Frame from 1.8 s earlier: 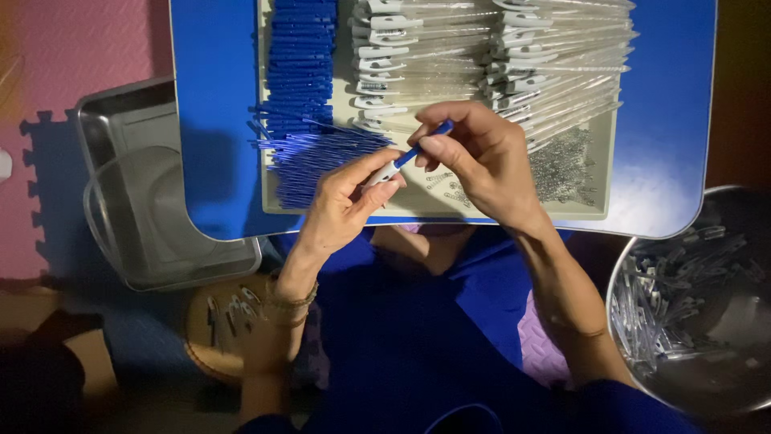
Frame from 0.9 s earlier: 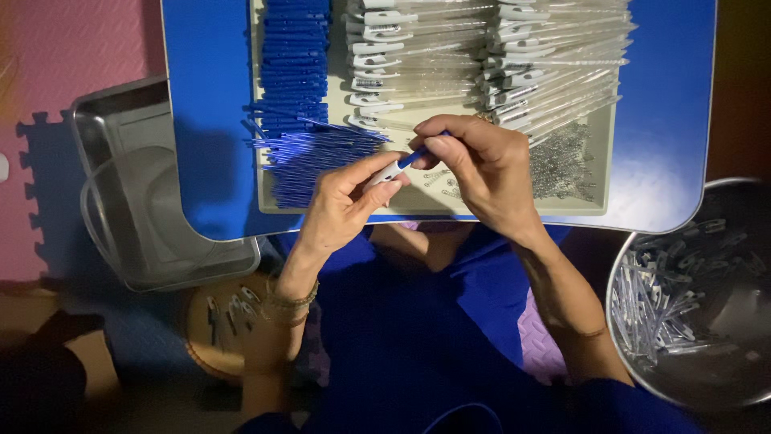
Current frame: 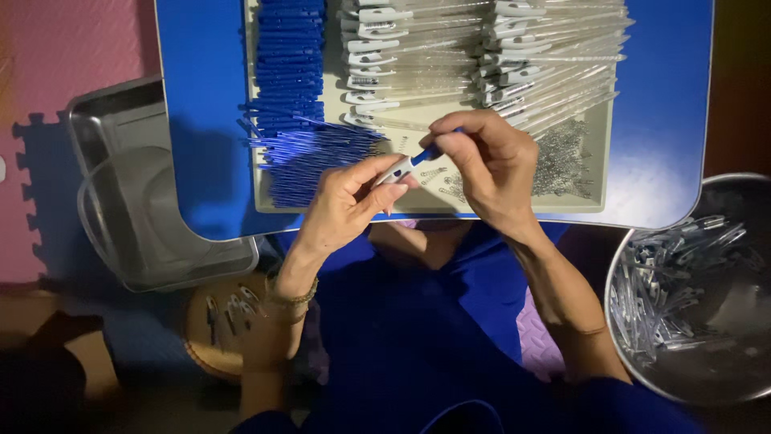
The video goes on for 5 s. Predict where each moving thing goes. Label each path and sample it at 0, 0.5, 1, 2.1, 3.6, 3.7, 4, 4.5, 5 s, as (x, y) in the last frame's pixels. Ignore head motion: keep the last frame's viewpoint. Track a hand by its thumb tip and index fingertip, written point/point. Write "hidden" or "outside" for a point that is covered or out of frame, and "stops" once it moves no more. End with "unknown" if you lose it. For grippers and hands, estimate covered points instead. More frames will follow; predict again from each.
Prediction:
clear pen barrel with white clip: (390, 175) (396, 178) (388, 178) (390, 184) (407, 186) (409, 188) (422, 188) (451, 182) (607, 236)
blue pen plunger: (435, 148) (441, 151) (441, 147) (429, 161) (451, 162) (454, 163) (456, 170) hidden hidden
left hand: (409, 189)/(416, 162) (410, 190)/(416, 165) (401, 186)/(407, 164) (399, 196)/(408, 163) (413, 200)/(424, 170) (413, 202)/(427, 172) (428, 205)/(442, 173) (449, 199)/(465, 171) (512, 226)/(529, 189)
right hand: (434, 136)/(431, 125) (437, 143)/(440, 131) (446, 134)/(448, 124) (423, 157)/(422, 139) (450, 154)/(459, 137) (456, 156)/(465, 135) (454, 171)/(465, 150) (490, 186)/(472, 161) (632, 225)/(615, 215)

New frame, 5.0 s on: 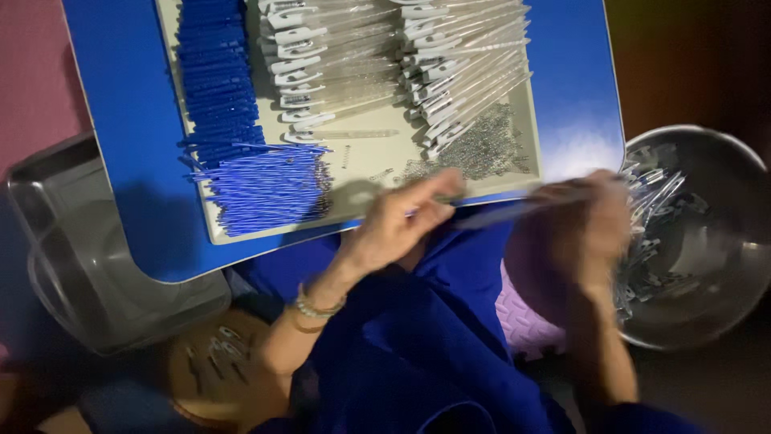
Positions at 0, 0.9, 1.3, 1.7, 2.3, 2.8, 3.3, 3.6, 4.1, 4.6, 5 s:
clear pen barrel with white clip: (342, 135) (342, 135) (356, 146) (357, 134) (381, 149) (360, 166) (389, 117) (383, 112) (404, 120) (401, 119) (392, 121)
thin blue ink refill: hidden hidden (268, 153) (226, 175) (280, 183) (286, 189) (281, 156) (279, 134) (272, 97) (278, 103) (284, 112)
small metal spring: hidden hidden hidden hidden (349, 174) (351, 169) (355, 162) (345, 151) (350, 130) (354, 138) (352, 143)
left hand: (453, 211)/(460, 174) (268, 143)/(266, 143) (259, 156)/(264, 151) (247, 170)/(240, 164) (267, 182)/(268, 180) (281, 195)/(278, 190) (284, 156)/(229, 101) (321, 142)/(317, 132) (309, 112)/(307, 93) (314, 120)/(314, 96) (317, 130)/(319, 109)
right hand: (560, 189)/(546, 183) (377, 135)/(370, 131) (381, 148)/(367, 140) (357, 154)/(356, 145) (358, 178)/(393, 184) (352, 187)/(350, 183) (367, 160)/(363, 172) (361, 151)/(355, 163) (371, 151)/(390, 168) (373, 150)/(398, 176) (363, 151)/(387, 172)

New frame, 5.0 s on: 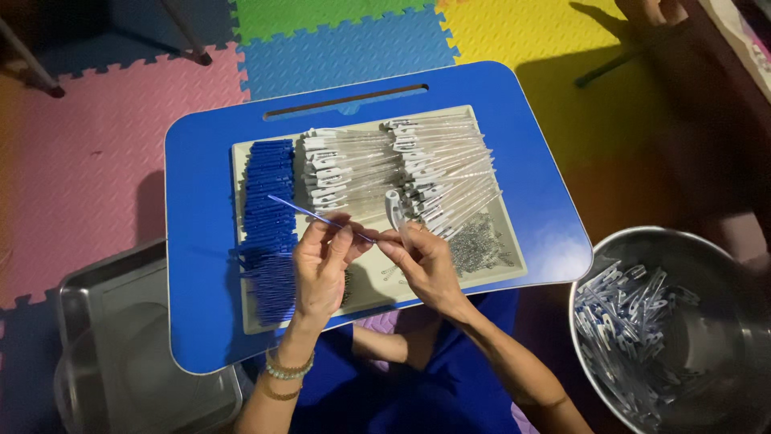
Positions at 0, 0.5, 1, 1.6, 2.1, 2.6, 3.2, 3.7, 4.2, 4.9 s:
clear pen barrel with white clip: (400, 223) (392, 226) (402, 237) (384, 240) (340, 252) (284, 267) (246, 257) (294, 246) (329, 251) (345, 262)
thin blue ink refill: (323, 219) (302, 203) (294, 197) (314, 194) (283, 195) hidden hidden hidden hidden hidden
blue pen plunger: hidden hidden hidden hidden hidden hidden (302, 242) (329, 251) (380, 206) (376, 224)
left hand: (346, 231)/(348, 217) (328, 208)/(328, 198) (324, 204)/(320, 190) (346, 213)/(338, 196) (346, 241)/(341, 228) (291, 263)/(281, 235) (271, 247)/(263, 236) (315, 245)/(316, 238) (336, 254)/(341, 233) (350, 270)/(357, 241)
right hand: (380, 244)/(398, 260) (399, 238)/(399, 230) (409, 243)/(404, 236) (386, 247)/(383, 239) (345, 258)/(344, 247) (286, 239)/(285, 230) (321, 249)/(321, 237) (336, 260)/(328, 253) (363, 224)/(366, 210) (376, 215)/(369, 210)

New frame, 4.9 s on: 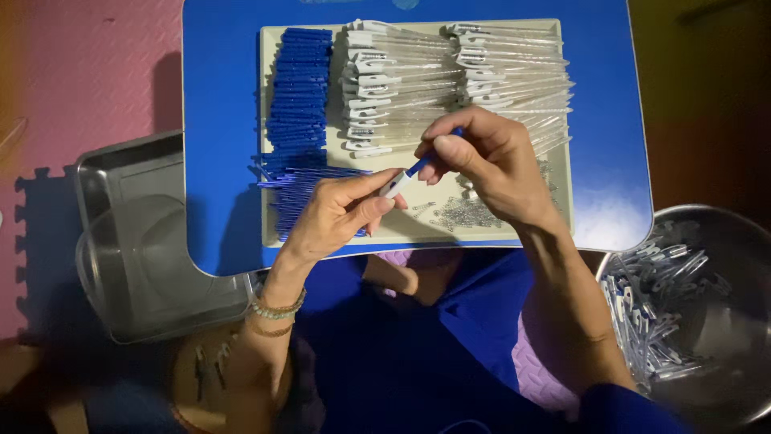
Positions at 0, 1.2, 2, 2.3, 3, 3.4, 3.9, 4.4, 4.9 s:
clear pen barrel with white clip: (387, 192) (410, 184) (700, 252) hidden hidden hidden hidden hidden hidden
thin blue ink refill: hidden hidden hidden hidden (334, 169) (358, 180) (381, 189) (382, 191) (372, 188)
small metal spring: hidden hidden hidden hidden hidden hidden (429, 198) (428, 203) (402, 195)
left hand: (391, 202)/(404, 169) (405, 193)/(421, 170) (427, 195)/(434, 180) (354, 165)/(355, 158) (348, 170)/(345, 168) (369, 179)/(371, 177) (384, 190)/(390, 191) (387, 192)/(393, 195) (410, 191)/(419, 172)
right hand: (437, 141)/(427, 133) (435, 182)/(425, 160) (704, 246)/(688, 272) (646, 255)/(668, 245) (428, 202)/(422, 202) (438, 201)/(434, 196) (436, 202)/(435, 194) (433, 207)/(433, 201) (415, 208)/(415, 201)

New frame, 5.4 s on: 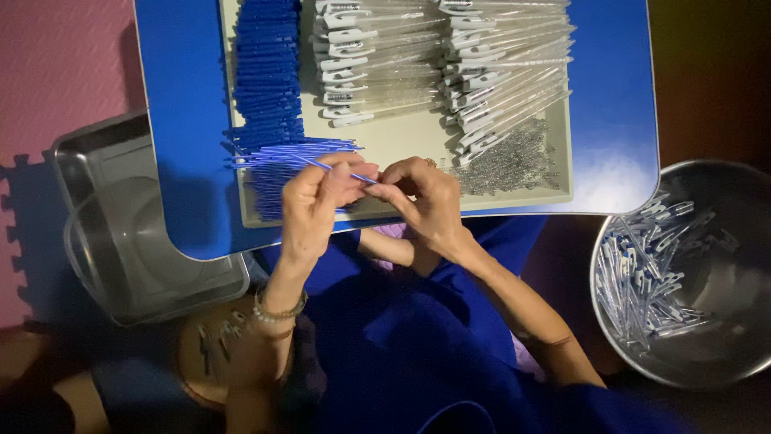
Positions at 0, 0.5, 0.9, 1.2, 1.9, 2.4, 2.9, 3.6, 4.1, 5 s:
thin blue ink refill: (328, 168) (276, 149) (257, 141) (271, 144) hidden hidden hidden hidden hidden hidden
small metal spring: (357, 162) (332, 156) hidden hidden hidden hidden hidden hidden hidden hidden
clear pen barrel with white clip: (387, 112) (388, 122) (385, 141) (361, 154) (226, 184) (250, 195) (304, 168) (367, 169) (367, 171) (382, 175)
blue pen plunger: hidden hidden hidden hidden hidden (288, 131) (338, 150) (418, 125) (420, 135) (418, 147)
left hand: (344, 166)/(360, 156) (272, 143)/(282, 126) (250, 133)/(259, 113) (272, 137)/(272, 114) (212, 173)/(194, 144) (249, 176)/(238, 145) (325, 166)/(324, 145) (382, 181)/(383, 147) (382, 179)/(388, 145) (395, 186)/(402, 157)
right hand: (373, 191)/(383, 182) (398, 117)/(395, 119) (383, 142)/(379, 135) (360, 160)/(356, 149) (310, 142)/(312, 133) (297, 138)/(291, 129) (341, 172)/(333, 156) (417, 118)/(418, 98) (415, 132)/(416, 105) (405, 149)/(407, 136)

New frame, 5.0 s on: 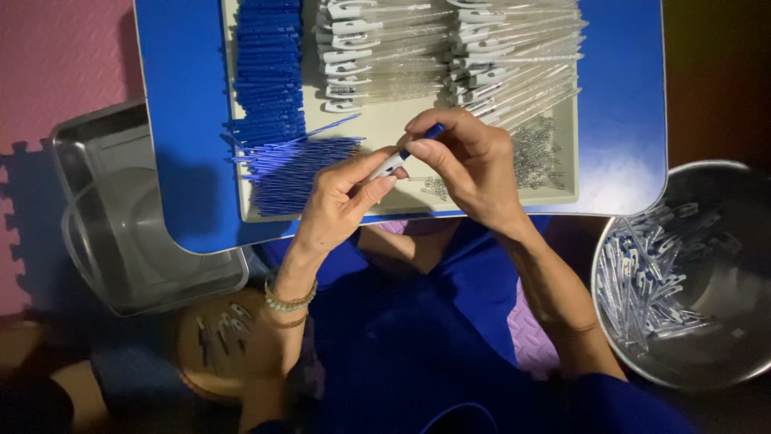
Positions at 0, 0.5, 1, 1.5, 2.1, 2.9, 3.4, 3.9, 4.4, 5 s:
clear pen barrel with white clip: (383, 169) (377, 173) (382, 168) (392, 167) (393, 167) (375, 175) (380, 174) (388, 173) (395, 175) (502, 194)
blue pen plunger: (420, 141) (415, 143) (418, 140) (432, 138) (429, 141) (432, 141) (435, 143) (432, 152) hidden hidden
left hand: (396, 181)/(404, 151) (388, 185)/(396, 160) (387, 177)/(396, 159) (395, 181)/(401, 161) (395, 179)/(402, 158) (375, 189)/(380, 165) (381, 187)/(387, 164) (389, 187)/(395, 163) (398, 189)/(402, 167) (443, 204)/(444, 188)
right hand: (407, 143)/(409, 130) (398, 149)/(405, 131) (401, 150)/(404, 127) (417, 139)/(423, 120) (418, 141)/(421, 125) (455, 112)/(461, 102) (436, 130)/(451, 118) (424, 147)/(434, 133) (419, 167)/(415, 141) (511, 201)/(510, 199)

